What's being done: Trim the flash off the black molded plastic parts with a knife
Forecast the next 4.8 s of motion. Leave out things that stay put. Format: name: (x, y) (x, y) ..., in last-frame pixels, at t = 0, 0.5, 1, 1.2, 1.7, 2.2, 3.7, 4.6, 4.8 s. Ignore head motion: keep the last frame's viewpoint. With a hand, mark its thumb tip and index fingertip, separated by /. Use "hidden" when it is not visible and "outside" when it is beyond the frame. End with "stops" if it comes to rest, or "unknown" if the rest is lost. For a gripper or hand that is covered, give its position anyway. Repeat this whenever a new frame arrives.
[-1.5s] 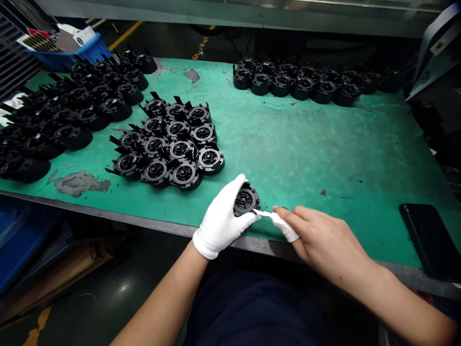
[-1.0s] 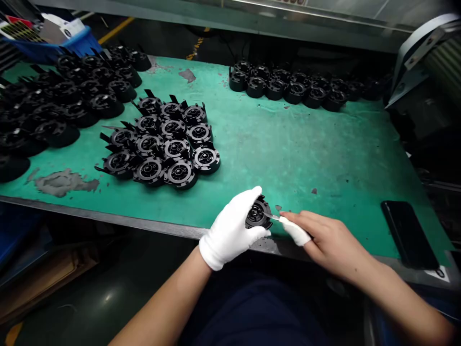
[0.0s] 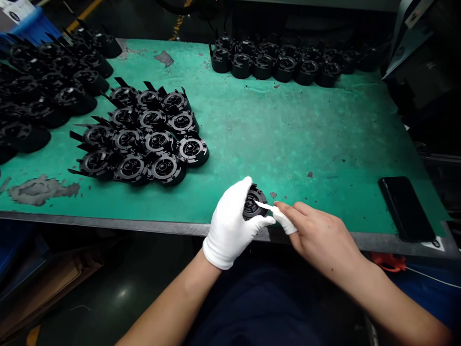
round black molded plastic part: (254, 204) (249, 202) (244, 200) stops
small metal trimming knife: (269, 208) (290, 198) (268, 192) (266, 189) (272, 191) (264, 203) (262, 203) (259, 205) (259, 204)
left hand: (274, 220)/(252, 180) (261, 228)/(258, 180) (264, 211)/(232, 176) (260, 209)/(232, 175) (262, 212)/(233, 177) (267, 223)/(236, 178) (266, 222)/(239, 182) stops
right hand: (295, 222)/(277, 204) (307, 218)/(291, 203) (288, 196)/(273, 190) (284, 187)/(269, 182) (294, 199)/(275, 190) (282, 214)/(266, 206) (286, 214)/(266, 202) (274, 210)/(265, 207) (276, 209)/(265, 204)

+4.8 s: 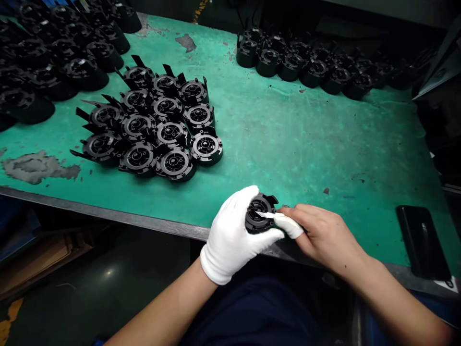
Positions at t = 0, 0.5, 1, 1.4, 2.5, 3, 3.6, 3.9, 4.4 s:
small metal trimming knife: (271, 215) (274, 216) (273, 204) (274, 215) (288, 212) (284, 216) (280, 231) (279, 199) (282, 212)
left hand: (280, 235)/(257, 191) (282, 235)/(258, 192) (281, 232)/(257, 192) (282, 231)/(257, 192) (282, 229)/(248, 186) (284, 233)/(258, 193) (286, 236)/(258, 194) (280, 256)/(249, 210) (280, 234)/(257, 185)
right hand: (290, 224)/(278, 216) (291, 225)/(277, 215) (301, 221)/(285, 206) (293, 228)/(282, 217) (308, 224)/(289, 212) (310, 230)/(287, 216) (307, 247)/(282, 233) (289, 222)/(279, 207) (310, 233)/(286, 210)

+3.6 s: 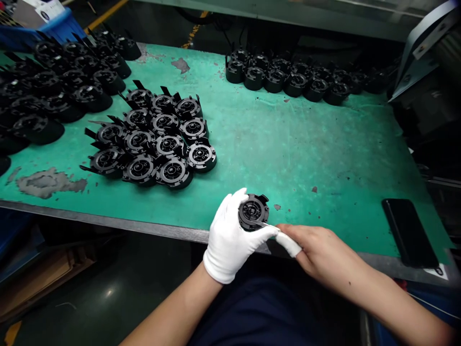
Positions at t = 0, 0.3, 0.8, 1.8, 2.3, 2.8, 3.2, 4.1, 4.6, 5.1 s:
round black molded plastic part: (253, 212) (253, 216) (253, 212) (255, 216) (254, 215) (255, 218) (254, 220) (256, 220) (258, 221) (271, 213)
small metal trimming knife: (272, 229) (269, 199) (273, 211) (270, 199) (275, 217) (275, 231) (271, 224) (272, 213) (280, 226) (300, 214)
left hand: (275, 232)/(248, 195) (271, 251)/(240, 210) (270, 230)/(248, 187) (266, 262)/(240, 219) (271, 240)/(255, 194) (276, 241)/(252, 202) (277, 238)/(254, 207) (275, 236)/(255, 208) (281, 237)/(257, 218) (286, 238)/(257, 193)
right hand: (297, 242)/(274, 231) (279, 219)/(270, 207) (300, 229)/(276, 209) (285, 222)/(272, 205) (302, 237)/(280, 216) (294, 254)/(275, 231) (292, 238)/(277, 222) (292, 225)/(279, 210) (303, 241)/(291, 223) (322, 231)/(307, 216)

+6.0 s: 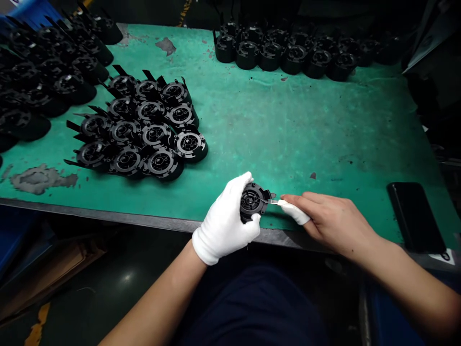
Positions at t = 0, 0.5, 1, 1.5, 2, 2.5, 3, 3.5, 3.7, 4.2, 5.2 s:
round black molded plastic part: (253, 201) (252, 203) (251, 205) (252, 205) (252, 205) (234, 196) (243, 198) (246, 199) (246, 199) (247, 200) (244, 205)
small metal trimming knife: (275, 202) (265, 222) (266, 222) (266, 221) (266, 219) (301, 209) (268, 199) (267, 198) (264, 199) (266, 197) (268, 213)
left hand: (255, 214)/(253, 176) (264, 226)/(250, 179) (265, 226)/(250, 182) (265, 226)/(251, 182) (265, 226)/(251, 183) (240, 204)/(219, 164) (259, 214)/(236, 170) (261, 211)/(236, 173) (261, 209)/(237, 175) (263, 208)/(238, 176) (255, 222)/(244, 177)
right hand: (302, 212)/(284, 201) (292, 246)/(267, 224) (288, 241)/(268, 222) (287, 242)/(268, 222) (290, 243)/(268, 222) (320, 228)/(294, 211) (290, 211)/(273, 197) (287, 209)/(273, 196) (282, 210)/(270, 198) (282, 208)/(271, 195) (289, 229)/(269, 212)

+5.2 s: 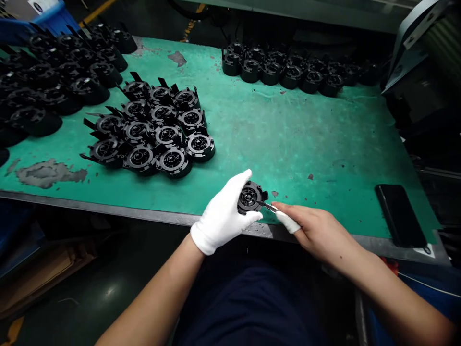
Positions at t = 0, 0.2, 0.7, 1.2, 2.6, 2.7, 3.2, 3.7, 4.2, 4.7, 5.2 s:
round black molded plastic part: (251, 198) (251, 196) (253, 198) (244, 199) (241, 187) (241, 187) (242, 185) (243, 184) (253, 241) (250, 236) (250, 230)
small metal trimming knife: (272, 208) (268, 211) (266, 209) (267, 221) (277, 198) (268, 195) (267, 187) (285, 177) (276, 248) (264, 238) (260, 234)
left hand: (261, 214)/(252, 172) (262, 213)/(253, 173) (262, 215)/(260, 173) (259, 214)/(239, 176) (244, 202)/(225, 158) (259, 208)/(229, 162) (256, 195)/(234, 165) (257, 194)/(233, 164) (267, 259)/(243, 203) (246, 232)/(246, 217) (254, 240)/(247, 220)
right hand: (291, 221)/(273, 206) (293, 224)/(269, 208) (292, 221)/(267, 208) (279, 237)/(262, 225) (288, 210)/(275, 198) (284, 205)/(269, 195) (283, 190)/(268, 182) (284, 188)/(274, 174) (266, 265)/(252, 233) (274, 245)/(266, 263) (268, 235)/(267, 259)

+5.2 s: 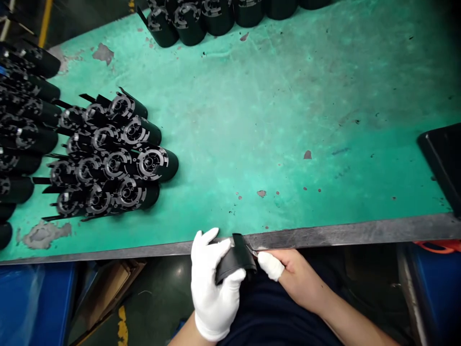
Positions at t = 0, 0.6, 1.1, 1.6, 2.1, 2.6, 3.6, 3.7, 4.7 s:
round black molded plastic part: (236, 258) (237, 259) (244, 290) (221, 275) (222, 266) (224, 265) (224, 260) (223, 260) outside
small metal trimming knife: (254, 252) (252, 249) (272, 260) (255, 262) (241, 255) (241, 253) (238, 249) (239, 253) hidden
left hand: (242, 270)/(230, 246) (242, 272)/(230, 248) (244, 341)/(211, 264) (232, 271)/(213, 253) (234, 264)/(224, 256) (234, 262)/(225, 258) (236, 266)/(237, 276) (235, 266)/(237, 276) outside
right hand: (261, 256)/(266, 282) (259, 255)/(269, 276) (265, 283)/(252, 253) (265, 274)/(247, 268) (249, 268)/(243, 282) (248, 264)/(243, 277) (246, 257)/(248, 278) (247, 260)/(246, 278) (222, 254)/(220, 238)

